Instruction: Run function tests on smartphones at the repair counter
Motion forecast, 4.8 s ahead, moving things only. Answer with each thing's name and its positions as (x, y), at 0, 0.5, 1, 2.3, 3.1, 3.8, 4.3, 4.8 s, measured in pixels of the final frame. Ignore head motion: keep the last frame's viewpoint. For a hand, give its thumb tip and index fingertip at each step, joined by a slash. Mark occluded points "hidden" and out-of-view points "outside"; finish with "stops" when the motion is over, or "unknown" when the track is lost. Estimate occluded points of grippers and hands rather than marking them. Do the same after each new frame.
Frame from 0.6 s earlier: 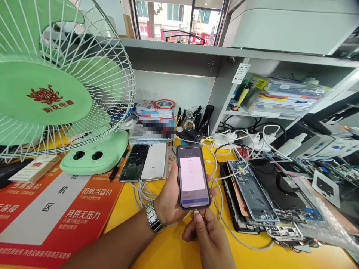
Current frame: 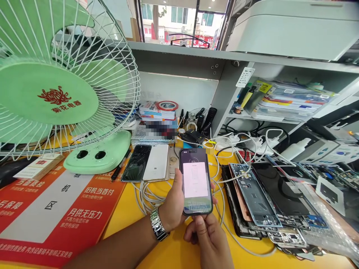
smartphone in dark case: (196, 181) (197, 185) (196, 184) (208, 184) (201, 183) (196, 174) (197, 176) (194, 168)
white charging cable: (230, 234) (232, 235) (231, 235) (235, 238) (233, 237) (229, 231) (226, 226) (226, 226)
left hand: (177, 167)/(208, 174) (180, 168)/(211, 177) (179, 168)/(210, 175) (209, 211)/(215, 181) (196, 180)/(206, 170) (185, 168)/(200, 163) (196, 179)/(200, 165) (190, 189)/(194, 156)
right hand: (197, 213)/(189, 224) (192, 220)/(186, 230) (192, 220)/(186, 230) (204, 219)/(197, 228) (198, 218)/(196, 227) unknown

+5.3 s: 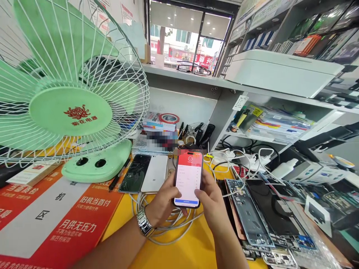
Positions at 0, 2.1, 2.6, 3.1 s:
smartphone in dark case: (188, 179) (198, 187) stops
left hand: (183, 194)/(189, 170) (193, 216)/(199, 180) (192, 218)/(199, 179) (193, 207)/(197, 179)
right hand: (194, 191)/(194, 168) (213, 169)/(198, 172) unknown

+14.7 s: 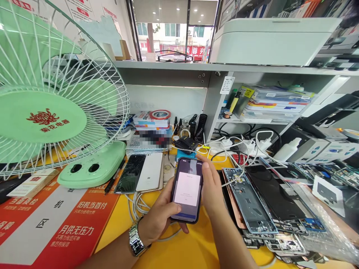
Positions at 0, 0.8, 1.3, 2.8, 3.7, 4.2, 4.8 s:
left hand: (183, 207)/(185, 175) (179, 212)/(188, 177) (180, 213)/(188, 177) (181, 215)/(189, 178) (179, 201)/(186, 179) (177, 192)/(184, 177) (179, 192)/(185, 178)

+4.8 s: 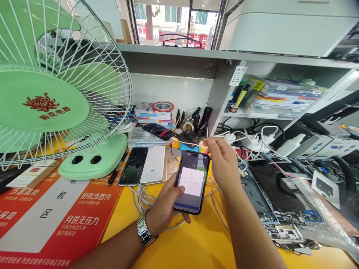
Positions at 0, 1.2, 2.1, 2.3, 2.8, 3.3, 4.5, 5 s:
smartphone in dark case: (191, 182) (189, 181) (168, 161) (167, 160) (169, 161) (174, 166) (165, 160) (162, 158)
left hand: (187, 185)/(191, 172) (187, 182)/(188, 173) (159, 161)/(168, 151) (159, 162)/(167, 151) (160, 162)/(168, 151) (165, 165)/(174, 156) (156, 162)/(164, 150) (153, 160)/(161, 148)
right hand: (211, 141)/(204, 144) (228, 94)/(203, 108) (171, 155)/(171, 127) (170, 151)/(168, 128) (174, 155)/(174, 125) (180, 140)/(175, 139) (177, 166)/(170, 130) (174, 153)/(167, 152)

